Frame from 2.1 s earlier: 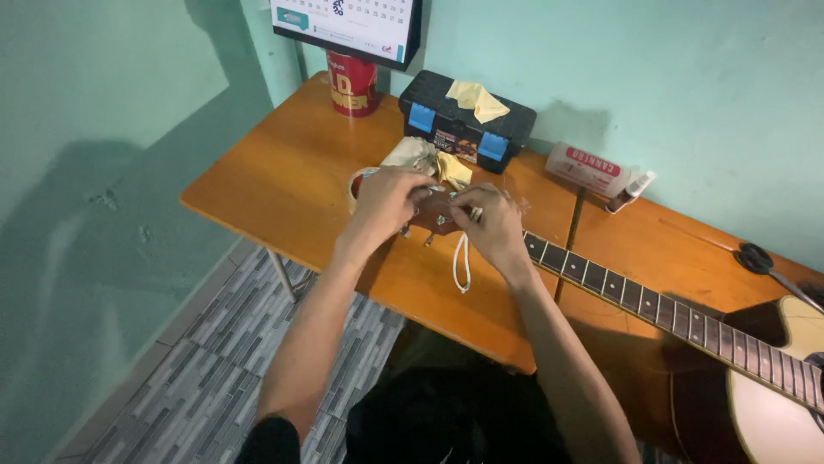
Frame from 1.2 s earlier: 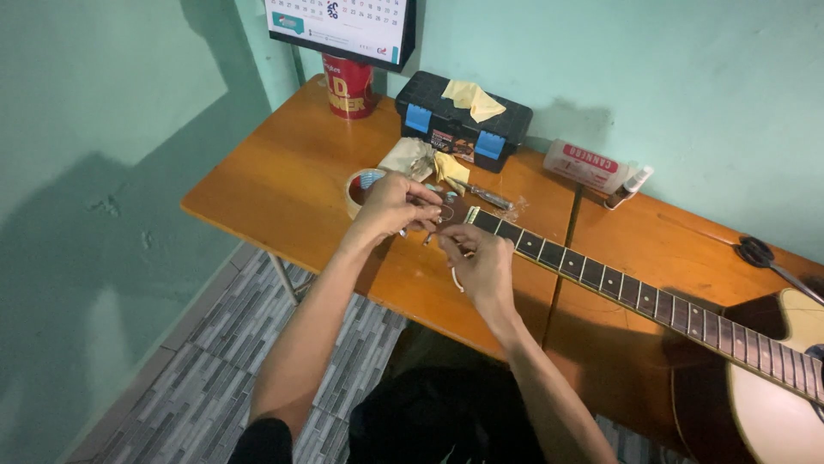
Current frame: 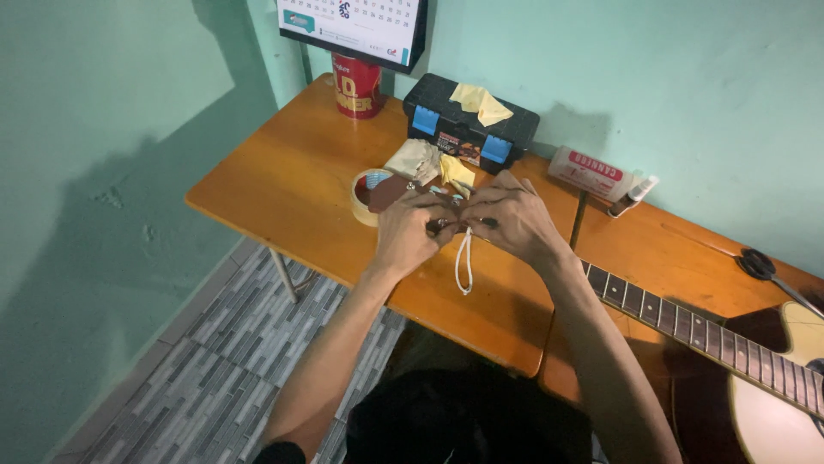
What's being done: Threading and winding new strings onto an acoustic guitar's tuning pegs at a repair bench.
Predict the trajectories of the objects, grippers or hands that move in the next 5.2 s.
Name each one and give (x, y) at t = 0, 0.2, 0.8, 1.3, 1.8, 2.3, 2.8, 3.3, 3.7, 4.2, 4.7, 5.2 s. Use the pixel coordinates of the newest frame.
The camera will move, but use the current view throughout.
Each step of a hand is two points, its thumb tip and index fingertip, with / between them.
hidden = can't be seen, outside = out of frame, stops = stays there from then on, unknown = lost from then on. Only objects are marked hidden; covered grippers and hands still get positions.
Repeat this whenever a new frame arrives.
guitar string with coiled end: (457, 217) (456, 215) (460, 208) (440, 189) (458, 196) (445, 209) stops
left hand: (460, 228)/(456, 223) (458, 223)/(453, 223) (454, 226)/(453, 221) (433, 184)/(435, 175) (440, 191)/(439, 194) (434, 209)/(447, 196) (450, 207)/(451, 201) (435, 212)/(444, 205) (425, 218)/(437, 208) (447, 222)/(441, 213) (450, 215)/(446, 205) (448, 215)/(447, 211)
right hand: (465, 224)/(472, 224) (460, 217)/(468, 219) (472, 197)/(477, 205) (441, 205)/(439, 191) (473, 207)/(474, 183) (438, 223)/(448, 211) (457, 231)/(449, 227) (461, 221)/(460, 213) (467, 212)/(468, 196) (451, 243)/(452, 237) (463, 222)/(463, 201) (461, 212)/(457, 203)

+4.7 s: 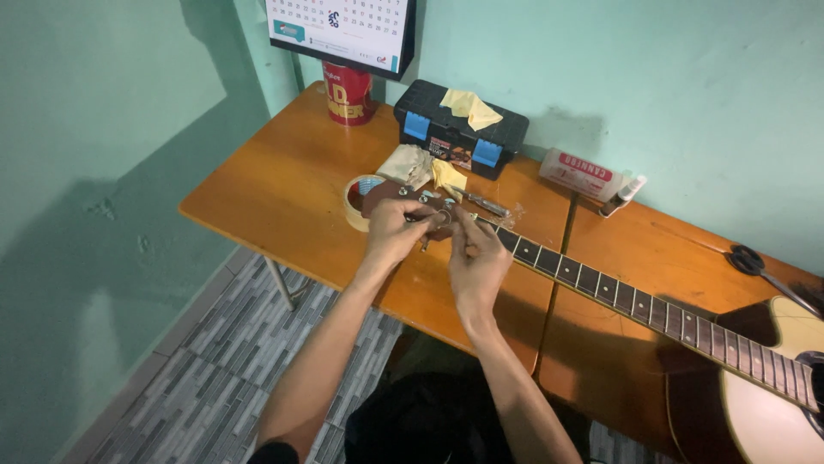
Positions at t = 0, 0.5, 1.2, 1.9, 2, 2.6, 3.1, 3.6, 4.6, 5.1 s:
right hand: (456, 227)/(455, 206) (454, 217)/(450, 207) (454, 219)/(439, 216) (444, 219)/(438, 209) (446, 218)/(438, 200) (444, 209)/(443, 203) (455, 206)/(453, 205) (451, 217)/(446, 206) (453, 217)/(441, 218) (447, 223)/(445, 211)

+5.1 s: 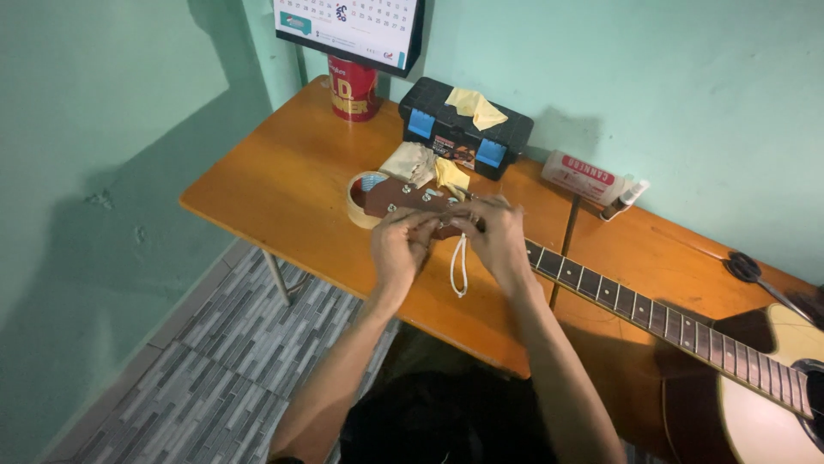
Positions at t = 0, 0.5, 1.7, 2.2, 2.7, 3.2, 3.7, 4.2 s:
left hand: (439, 225)/(437, 219) (430, 218)/(433, 216) (439, 224)/(425, 230) (430, 218)/(421, 225) (431, 229)/(424, 226) (438, 230)/(433, 224) stops

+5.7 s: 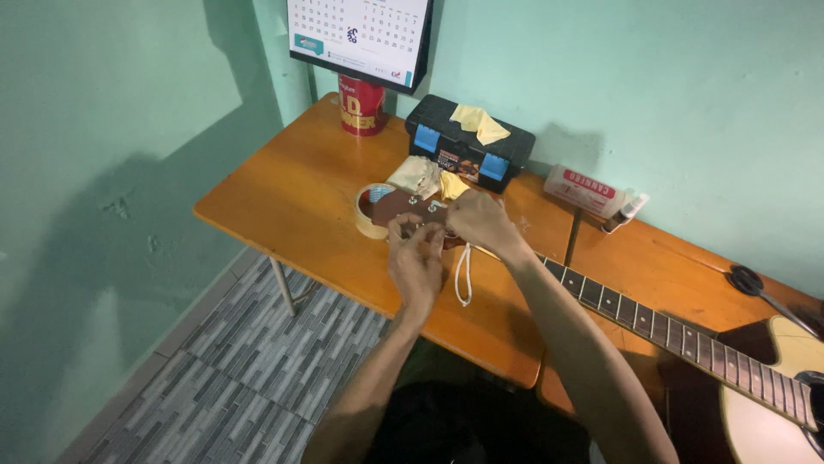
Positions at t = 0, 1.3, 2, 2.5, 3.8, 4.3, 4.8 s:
left hand: (440, 232)/(440, 233) (440, 238)/(440, 234) (425, 230)/(428, 218) (433, 225)/(443, 222) (443, 236)/(448, 221) (371, 215)/(379, 200) (425, 298)/(427, 257)
right hand: (453, 225)/(459, 229) (441, 234)/(453, 231) (456, 242)/(460, 231) (452, 238)/(451, 225) (446, 245)/(455, 226) (425, 254)/(431, 238) (458, 277)/(460, 223)

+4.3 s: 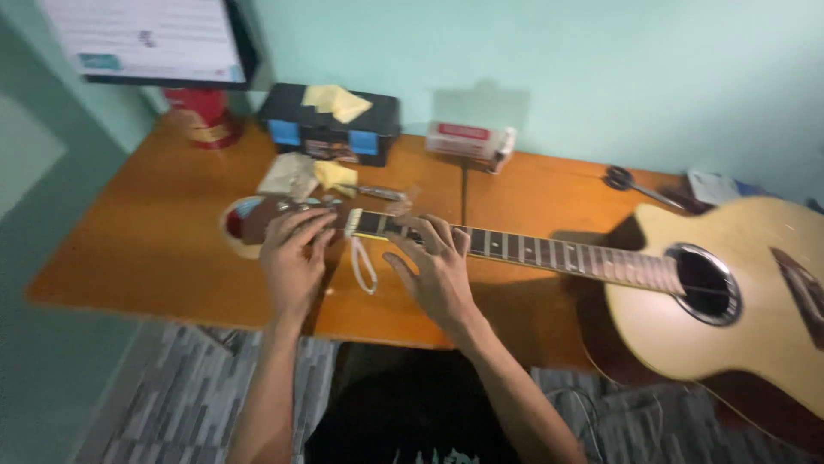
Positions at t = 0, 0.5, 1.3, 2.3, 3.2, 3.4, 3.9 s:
left hand: (329, 224)/(334, 209) (391, 301)/(388, 261) (388, 299)/(387, 267) (403, 247)/(384, 241) (400, 247)/(403, 250) (390, 245)/(412, 262) (402, 247)/(397, 250)
right hand: (386, 257)/(390, 241) (419, 278)/(417, 225) (530, 212)/(524, 193) (638, 320)/(609, 285) (453, 241)/(425, 225) stops

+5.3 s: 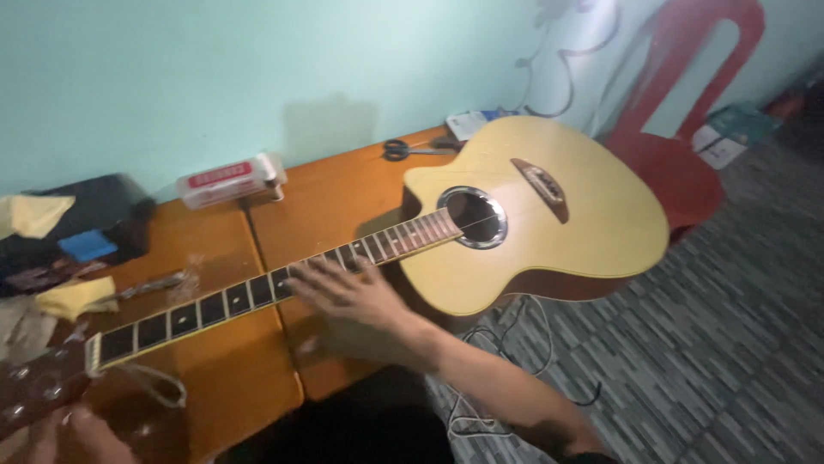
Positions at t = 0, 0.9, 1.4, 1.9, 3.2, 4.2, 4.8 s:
thin steel guitar string: hidden (611, 221) (637, 232) (651, 246) (381, 187) (287, 168) (166, 254)
left hand: (89, 400)/(88, 412) (399, 313)/(387, 263) (430, 305)/(424, 255) (433, 312)/(425, 261) (355, 212)/(352, 171) (217, 153)/(227, 173) (129, 264)/(127, 274)
right hand: (301, 355)/(288, 277) (629, 225)/(625, 217) (672, 248)/(653, 237) (692, 265)/(676, 244) (396, 181)/(381, 178) (371, 174)/(355, 171) (180, 258)/(177, 255)

